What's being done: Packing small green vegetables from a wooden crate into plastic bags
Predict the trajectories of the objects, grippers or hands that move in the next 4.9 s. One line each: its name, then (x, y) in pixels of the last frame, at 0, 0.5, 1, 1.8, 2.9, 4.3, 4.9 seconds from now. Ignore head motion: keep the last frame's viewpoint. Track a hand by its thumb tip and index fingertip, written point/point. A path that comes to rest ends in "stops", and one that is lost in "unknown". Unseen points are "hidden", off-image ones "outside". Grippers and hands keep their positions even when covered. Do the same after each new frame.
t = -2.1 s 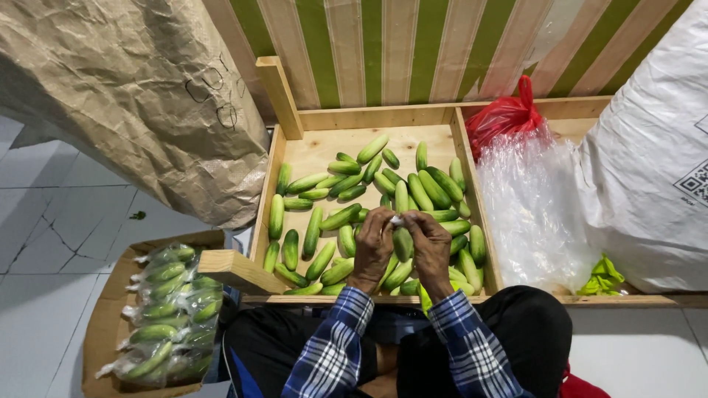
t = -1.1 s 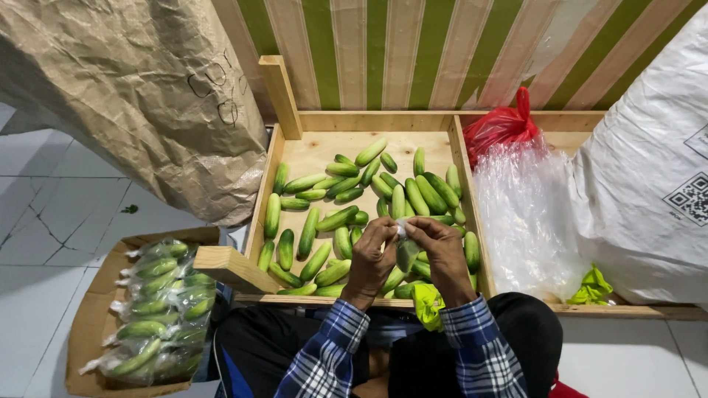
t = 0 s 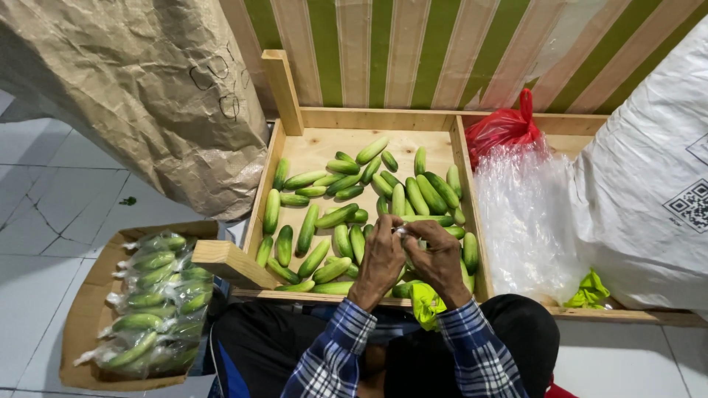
cucumber in knotted clear bag: (403, 243) (407, 247) (407, 249) (409, 251) (398, 243) (396, 245) (387, 245)
left hand: (394, 234)/(400, 224) (400, 230)/(401, 225) (401, 231)/(402, 225) (395, 235)/(401, 229) (389, 223)/(389, 224) (385, 216)/(385, 221) (380, 216)/(380, 218)
right hand: (407, 233)/(402, 226) (409, 233)/(405, 229) (411, 235)/(406, 228) (410, 235)/(404, 232) (403, 234)/(404, 224) (392, 231)/(394, 216) (395, 228)/(394, 208)

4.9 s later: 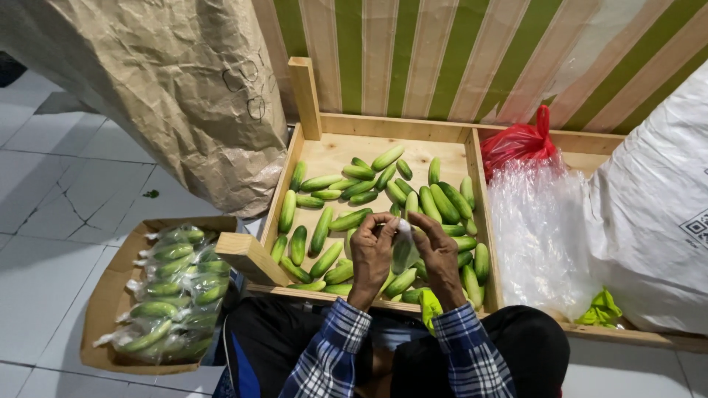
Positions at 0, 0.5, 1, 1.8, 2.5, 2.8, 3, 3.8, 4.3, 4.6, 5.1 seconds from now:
cucumber in knotted clear bag: (403, 248) (378, 230) (340, 207) (206, 203) (129, 244) (157, 263) (175, 272) (181, 288) (182, 290) (171, 288) (171, 276)
left hand: (398, 220)/(397, 222) (358, 201)/(359, 205) (290, 190)/(294, 193) (128, 207)/(137, 210) (54, 252)/(60, 256) (98, 270)/(102, 272) (128, 278)/(131, 281) (157, 278)/(135, 275) (151, 277)/(143, 273) (131, 270)/(124, 265) (126, 247)/(126, 244)
right hand: (412, 232)/(412, 213) (398, 233)/(377, 226) (353, 225)/(352, 207) (215, 208)/(214, 194) (127, 248)/(142, 233) (156, 266)/(165, 259) (166, 273)/(177, 260) (194, 290)/(179, 276) (198, 300)/(178, 280) (200, 313)/(181, 272) (170, 275)/(164, 253)

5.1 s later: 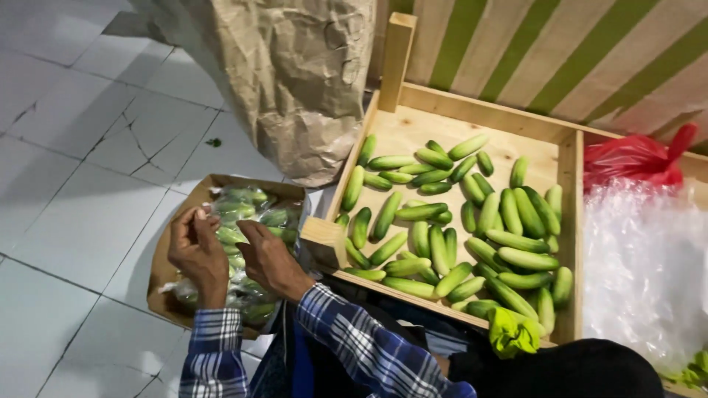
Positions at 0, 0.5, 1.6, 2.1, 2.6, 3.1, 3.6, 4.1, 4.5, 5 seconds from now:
lime-green wiping cloth: (513, 332) (513, 332) (513, 332) (513, 332) (513, 332) (495, 328) (540, 316) (547, 303) (545, 310) (540, 317)
small green cucumber: hidden hidden hidden (469, 217) (486, 223) (501, 261) (517, 276) (530, 286) (512, 293) (521, 312)
left hand: (198, 213)/(198, 209) (340, 219)/(347, 215) (464, 224)/(475, 204) (468, 230)/(474, 214) (491, 227)/(478, 212) (502, 249)/(507, 237) (514, 257)/(529, 257) (517, 273)/(539, 269) (503, 273)/(525, 271) (520, 281)/(529, 291)
right hand: (236, 247)/(232, 223) (362, 227)/(359, 211) (471, 217)/(474, 210) (460, 227)/(466, 220) (487, 247)/(490, 229) (502, 326)/(492, 312) (555, 318)/(589, 290) (534, 322)/(543, 296) (531, 320)/(535, 301) (548, 308)/(547, 289)

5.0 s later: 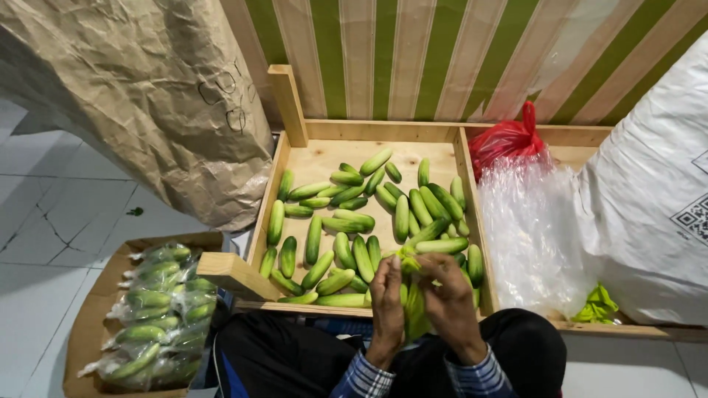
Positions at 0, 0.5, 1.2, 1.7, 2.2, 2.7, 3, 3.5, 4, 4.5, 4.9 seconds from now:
lime-green wiping cloth: (412, 285) (387, 277) (403, 251) (413, 258) (401, 263) (399, 263) (383, 287) (386, 286) (379, 286) (383, 285) (389, 264)
small green cucumber: (403, 287) (391, 290) (401, 282) (395, 275) (397, 279) (395, 280) (390, 259) (395, 263) (388, 259) (391, 256) (397, 259)
left hand: (394, 260)/(408, 267) (389, 292)/(383, 270) (387, 269)/(387, 257) (389, 253)/(399, 255) (396, 257)/(398, 248) (391, 251)/(395, 241) (379, 245)/(393, 243) (383, 244)/(396, 243) (381, 254)/(390, 242) (381, 247)/(400, 240) (386, 261)/(396, 239)
right hand: (422, 277)/(412, 259) (394, 304)/(399, 274) (411, 257)/(419, 251) (419, 251)/(427, 248) (410, 257)/(417, 242) (409, 259)/(415, 244) (396, 295)/(400, 278) (398, 299)/(406, 281) (394, 298)/(399, 283) (397, 297)/(403, 287) (399, 288)/(402, 264)

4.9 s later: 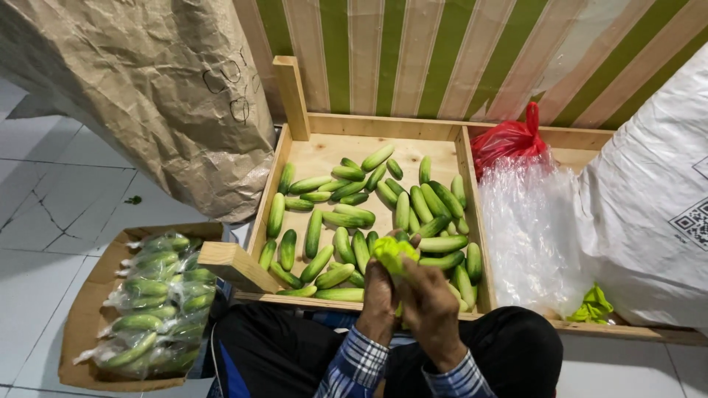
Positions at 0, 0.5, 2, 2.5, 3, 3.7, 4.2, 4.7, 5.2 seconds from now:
lime-green wiping cloth: (394, 259) (418, 243) (405, 247) (425, 294) (419, 309) stops
small green cucumber: (398, 254) (403, 267) (394, 270) (382, 257) (380, 260) (390, 263) (390, 262) (397, 220) (386, 212)
small clear plastic bag: hidden hidden hidden hidden hidden (510, 210) (507, 207) (423, 196) (383, 194)
left hand: (388, 256)/(398, 235) (401, 239)/(406, 235) (389, 239)/(407, 239) (373, 233)/(385, 234) (372, 237)/(382, 237) (386, 239)/(393, 239) (387, 239)/(394, 240) (401, 197)/(405, 193) (399, 207)/(388, 194)
right hand: (401, 283)/(405, 259) (418, 258)/(429, 245) (413, 244)/(413, 247) (429, 288)/(438, 285) (419, 294)/(436, 291) (487, 226)/(498, 225) (502, 224)/(505, 219) (444, 229)/(444, 228) (410, 221)/(412, 209)

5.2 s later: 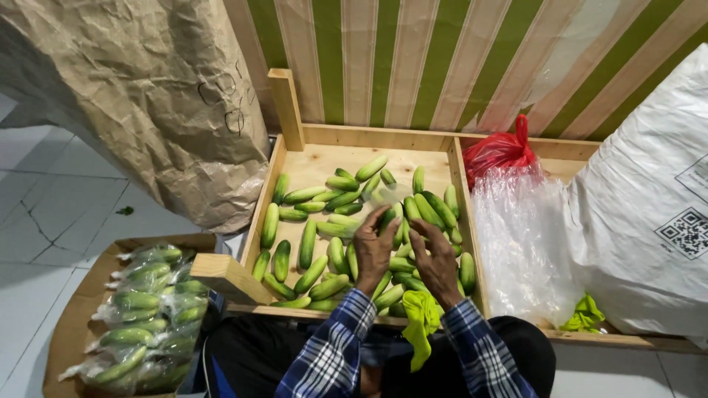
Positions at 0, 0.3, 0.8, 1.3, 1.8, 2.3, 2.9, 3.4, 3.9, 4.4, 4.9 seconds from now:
small green cucumber: (386, 222) (389, 237) (422, 253) (413, 237) (417, 238) (410, 224) (413, 237) (409, 251) (392, 258) (389, 275) (390, 290)
small clear plastic bag: (383, 203) (374, 222) (363, 226) (386, 235) (391, 236) (396, 251) (398, 245) (400, 247) (393, 239) (393, 253) (396, 254)
left hand: (399, 217)/(388, 204) (396, 235)/(394, 216) (377, 223)/(376, 235) (384, 238)/(381, 235) (374, 230)/(370, 233) (389, 229)/(390, 234) (389, 223)/(391, 227) (400, 268)/(389, 214) (400, 227)/(399, 239) (394, 224)/(403, 252) (391, 224)/(406, 257)
right hand: (411, 230)/(412, 218) (392, 229)/(394, 219) (426, 226)/(416, 223) (397, 234)/(395, 233) (415, 227)/(410, 225) (405, 223)/(409, 204) (406, 242)/(407, 214) (407, 229)/(391, 231) (401, 244)/(403, 216) (403, 235)/(402, 226) (398, 255)/(400, 202)

